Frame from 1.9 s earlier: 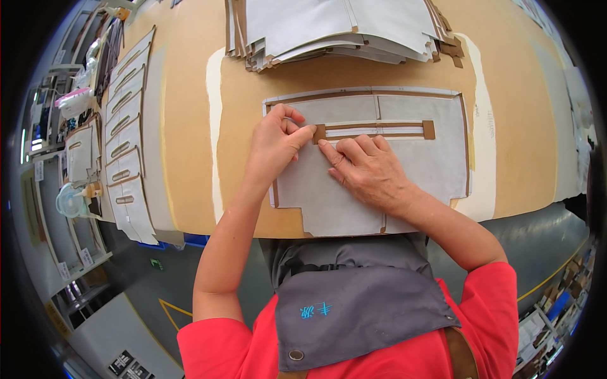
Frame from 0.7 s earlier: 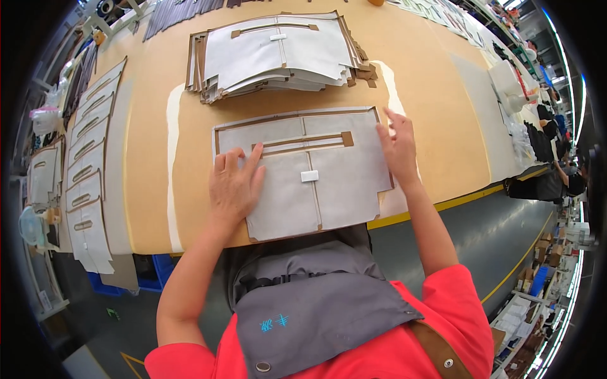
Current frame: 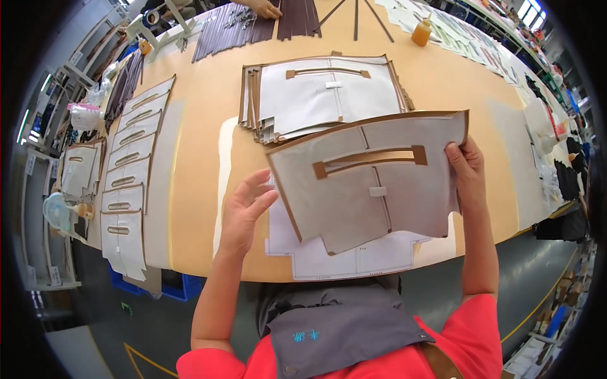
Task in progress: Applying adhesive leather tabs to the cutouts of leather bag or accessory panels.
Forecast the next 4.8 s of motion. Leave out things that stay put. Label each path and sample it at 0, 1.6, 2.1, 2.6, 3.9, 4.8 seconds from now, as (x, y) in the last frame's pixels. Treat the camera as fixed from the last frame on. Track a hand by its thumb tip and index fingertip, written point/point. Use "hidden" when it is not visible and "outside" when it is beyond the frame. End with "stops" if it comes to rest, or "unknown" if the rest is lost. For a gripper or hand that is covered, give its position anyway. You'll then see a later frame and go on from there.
grey slotted panel with brown end tabs: (370, 180) (246, 84) stops
small brown leather tab: (320, 171) (212, 74) stops

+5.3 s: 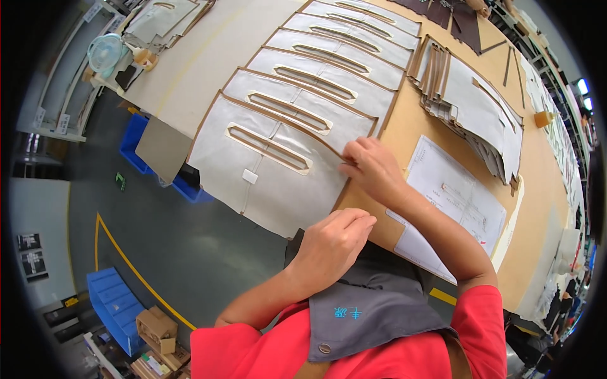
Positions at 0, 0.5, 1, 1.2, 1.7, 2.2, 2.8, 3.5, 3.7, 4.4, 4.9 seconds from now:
grey slotted panel with brown trim: (263, 170) (424, 204) (442, 219) (442, 221) (441, 223) (479, 259) stops
bunch of brown leather tabs: (514, 183) (514, 183) (514, 183) (514, 183) (514, 183) (514, 183) (488, 162) (493, 168) (447, 178) (430, 246) (430, 247)
left hand: (366, 228)/(371, 219) (413, 234)/(424, 224) (417, 193)/(429, 183) (420, 196)/(433, 185) (416, 196)/(429, 186) (417, 194)/(430, 185) (412, 195)/(426, 184) (433, 201)/(442, 179) (463, 202)/(465, 197) (481, 251)/(483, 252) (484, 274)/(481, 271)
right hand: (340, 166)/(348, 155) (494, 196)/(493, 193) (495, 218)/(499, 210) (496, 219)/(501, 210) (493, 228)/(500, 221) (478, 237)/(483, 228) (504, 173)/(510, 171) (515, 191)/(515, 188) (491, 216)/(494, 208) (492, 268)/(493, 261) (490, 276)/(490, 271)

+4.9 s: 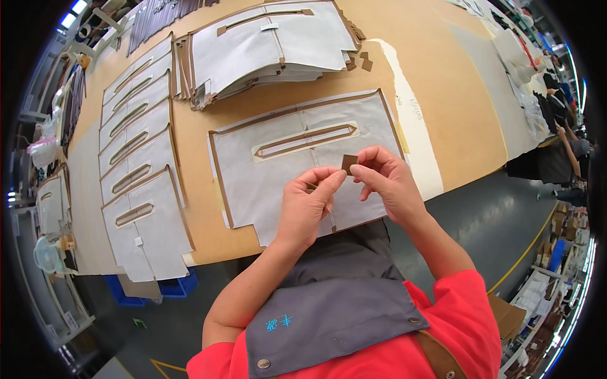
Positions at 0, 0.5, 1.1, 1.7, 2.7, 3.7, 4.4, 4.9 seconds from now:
bunch of brown leather tabs: (311, 188) hidden hidden hidden hidden (298, 156) (284, 180) (257, 192)
small brown leather tab: (349, 164) (365, 128) (355, 133) stops
left hand: (339, 174)/(342, 171) (342, 170)/(352, 155) (340, 172)/(348, 156) (343, 171)/(352, 153) (344, 164)/(354, 149) (279, 124)/(303, 127) (269, 160)/(284, 152) (282, 177)/(282, 176)
right hand: (357, 164)/(355, 158) (371, 119)/(374, 124) (357, 121)/(363, 128) (357, 121)/(363, 128) (361, 120)/(366, 120) (348, 158)/(344, 143) (301, 181)/(304, 177) (296, 179)/(296, 178)

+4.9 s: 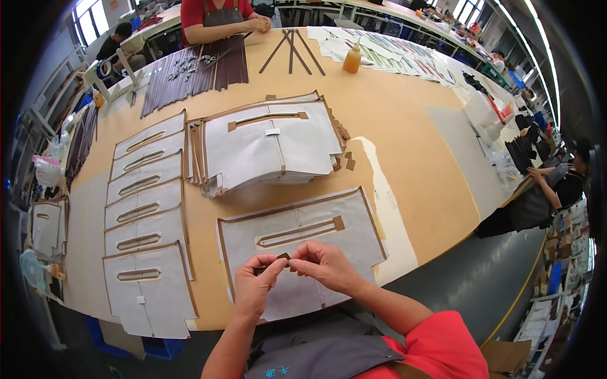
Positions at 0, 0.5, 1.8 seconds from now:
bunch of brown leather tabs: (260, 270) (228, 253) (235, 242)
small brown leather tab: (284, 258) (254, 247) (260, 242)
left hand: (281, 259)/(280, 258) (248, 246)/(246, 248) (253, 238)/(250, 242)
right hand: (292, 261)/(292, 260) (299, 269)/(287, 253) (299, 275)/(287, 253)

